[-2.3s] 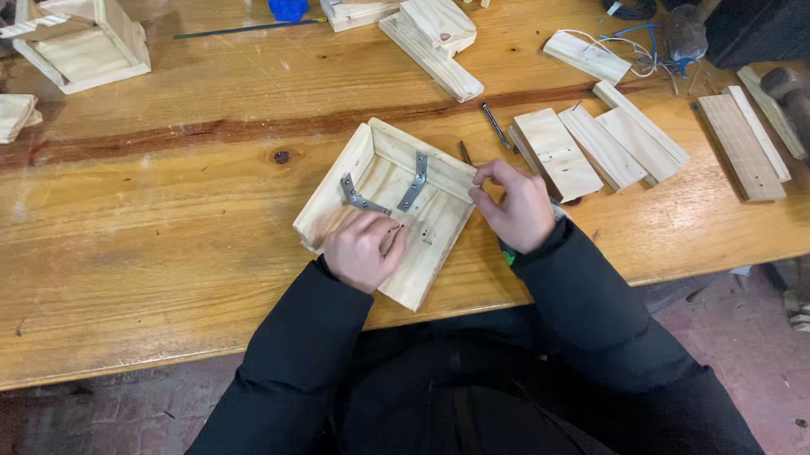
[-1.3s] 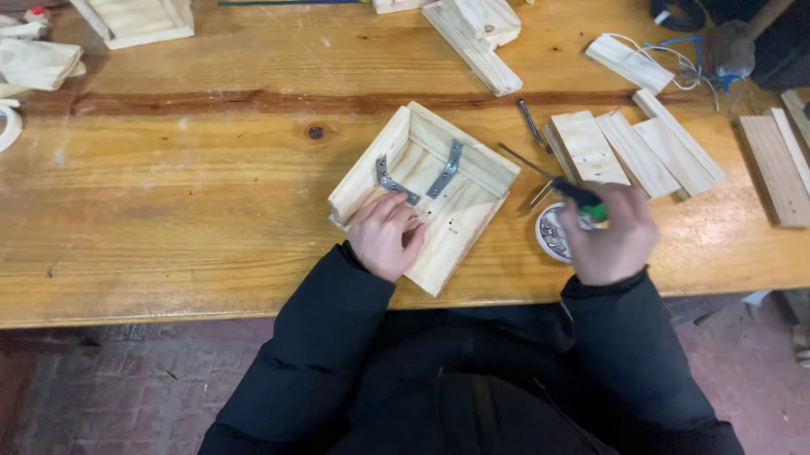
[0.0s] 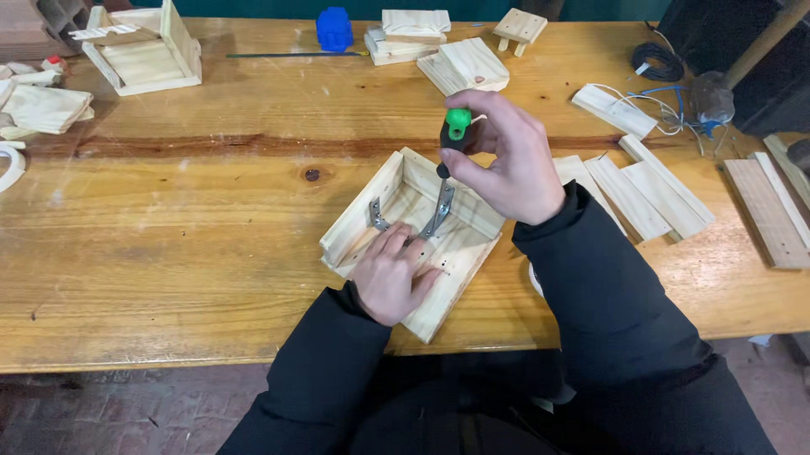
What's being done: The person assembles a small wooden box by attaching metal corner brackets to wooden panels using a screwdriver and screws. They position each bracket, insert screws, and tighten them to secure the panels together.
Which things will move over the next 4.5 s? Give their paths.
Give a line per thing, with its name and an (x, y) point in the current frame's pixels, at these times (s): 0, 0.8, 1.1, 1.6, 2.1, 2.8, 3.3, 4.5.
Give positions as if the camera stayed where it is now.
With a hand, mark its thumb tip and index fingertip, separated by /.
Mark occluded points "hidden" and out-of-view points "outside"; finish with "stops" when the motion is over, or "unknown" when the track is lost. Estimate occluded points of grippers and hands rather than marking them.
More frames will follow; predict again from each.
right hand: (444, 152)/(448, 102) (452, 140)/(451, 101) (451, 128)/(457, 102) (438, 134)/(445, 109) (437, 132)/(447, 108) (478, 122)/(455, 103) (483, 124)/(461, 101) (440, 131)/(451, 99)

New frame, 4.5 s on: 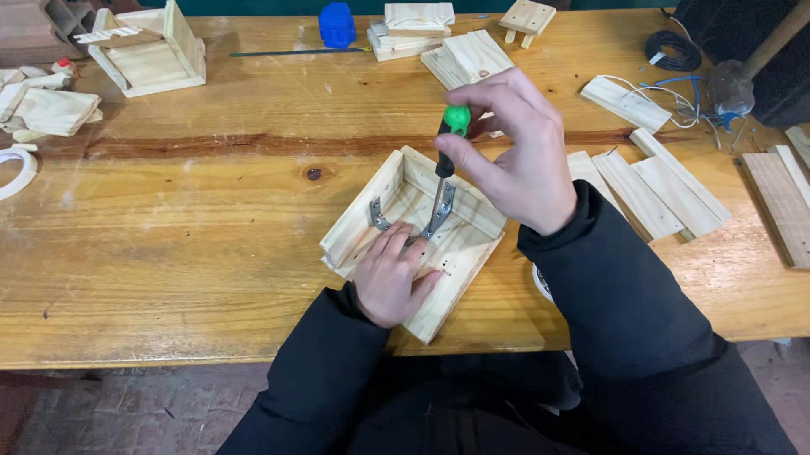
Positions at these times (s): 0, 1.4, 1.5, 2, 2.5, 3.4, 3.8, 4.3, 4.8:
green and black screwdriver: (447, 162) (448, 160) (446, 161) (447, 164) (446, 162) (446, 159) (440, 153) (585, 158) (614, 232)
left hand: (439, 273)/(424, 239) (441, 272)/(424, 239) (441, 272)/(424, 239) (440, 273)/(425, 239) (440, 272)/(424, 240) (439, 272)/(424, 240) (439, 272)/(423, 240) (415, 230)/(428, 218) (423, 231)/(427, 230)
right hand: (436, 135)/(446, 101) (473, 128)/(460, 81) (475, 124)/(450, 103) (463, 119)/(449, 103) (440, 129)/(450, 99) (434, 129)/(452, 89) (444, 136)/(437, 79) (616, 147)/(664, 93) (631, 247)/(701, 236)

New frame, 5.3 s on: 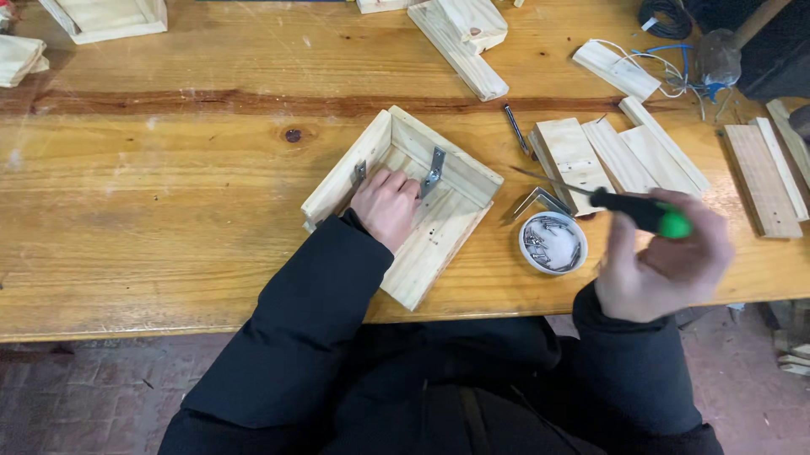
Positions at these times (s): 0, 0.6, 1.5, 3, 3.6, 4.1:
green and black screwdriver: (606, 200) (501, 140) (459, 125) (615, 203) (503, 217) (503, 217)
small silver screw: hidden (418, 201) (418, 201) hidden (475, 236) (488, 258)
left hand: (418, 198)/(411, 197) (407, 230)/(406, 214) (407, 234)/(403, 216) (424, 197)/(429, 191) (473, 230)/(479, 231) (479, 253)/(485, 257)
right hand: (627, 212)/(687, 208) (514, 122)/(564, 74) (461, 97)/(488, 49) (633, 212)/(695, 200) (492, 262)/(515, 256) (487, 262)/(488, 259)

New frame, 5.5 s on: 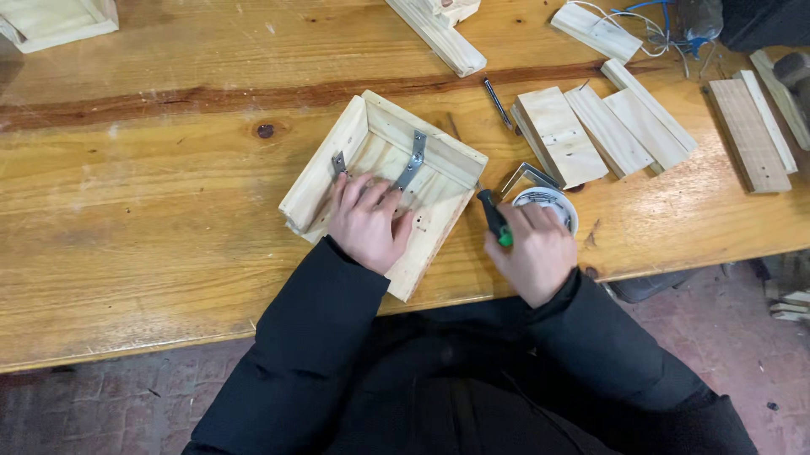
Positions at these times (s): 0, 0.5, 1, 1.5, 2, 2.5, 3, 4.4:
green and black screwdriver: (485, 196) (575, 113) (449, 93) (439, 92) (435, 85) (426, 85) (426, 85) (432, 78)
right hand: (492, 232)/(500, 213) (599, 120)/(634, 84) (440, 58)/(472, 42) (427, 58)/(457, 41) (433, 51)/outside (422, 45)/(438, 3) (430, 36)/outside (462, 43)/outside

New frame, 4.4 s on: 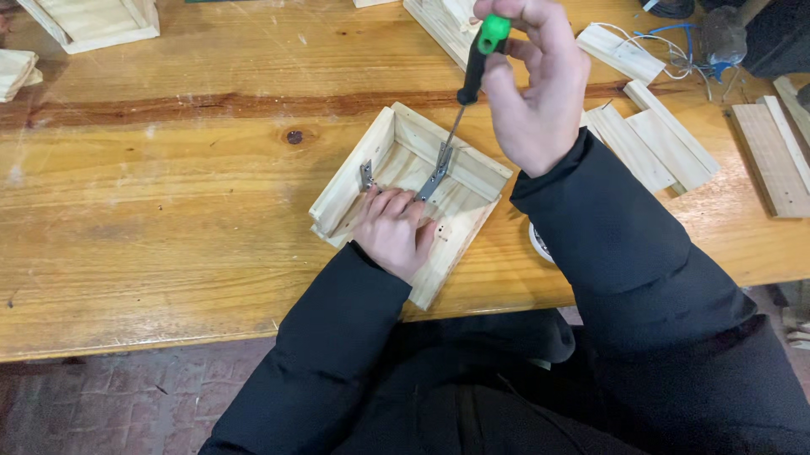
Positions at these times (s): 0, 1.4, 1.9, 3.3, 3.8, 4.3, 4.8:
green and black screwdriver: (468, 92) (456, 93) (462, 91) (650, 182) (564, 216) (518, 212) (518, 212)
small silver screw: (437, 174) (437, 174) (437, 174) (443, 168) (467, 194) (498, 228) (503, 259)
left hand: (432, 224)/(421, 208) (431, 223)/(420, 211) (430, 223)/(419, 211) (439, 170)/(437, 171) (473, 210)/(476, 208) (489, 233)/(492, 235) (491, 256)/(497, 259)
right hand: (500, 60)/(497, 14) (464, 60)/(466, 7) (489, 71)/(466, 21) (679, 198)/(780, 174) (555, 243)/(586, 247) (506, 261)/(516, 254) (508, 255)/(498, 250)

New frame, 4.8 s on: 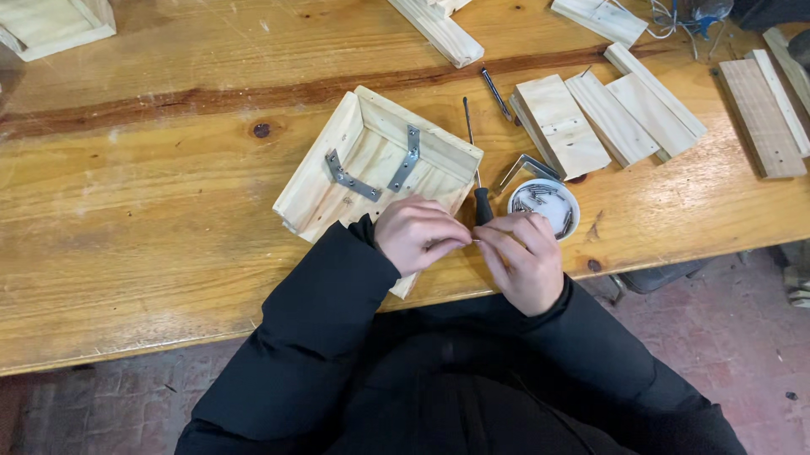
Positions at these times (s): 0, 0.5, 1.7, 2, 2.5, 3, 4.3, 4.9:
green and black screwdriver: (481, 190) (481, 190) (481, 190) (481, 190) (481, 190) (481, 190) (486, 201) (490, 223)
wooden box base with attached side: (367, 196) (367, 196) (367, 196) (370, 192) (357, 175) (336, 151) stops
small wooden panel with metal bracket: (416, 136) (416, 136) (416, 136) (416, 136) (418, 116) (394, 193) (360, 142) (346, 147)
left hand: (465, 238)/(471, 241) (447, 210)/(445, 206) (423, 201)/(410, 200) (443, 253)/(422, 213) (414, 243)/(407, 203) (379, 239)/(349, 174) (365, 153)/(357, 147) (352, 166)/(343, 148)
right hand: (482, 236)/(472, 232) (531, 216)/(531, 213) (483, 228)/(500, 217) (447, 153)/(457, 122) (430, 129)/(428, 103) (430, 177)/(421, 160) (483, 216)/(495, 193) (500, 236)/(487, 218)

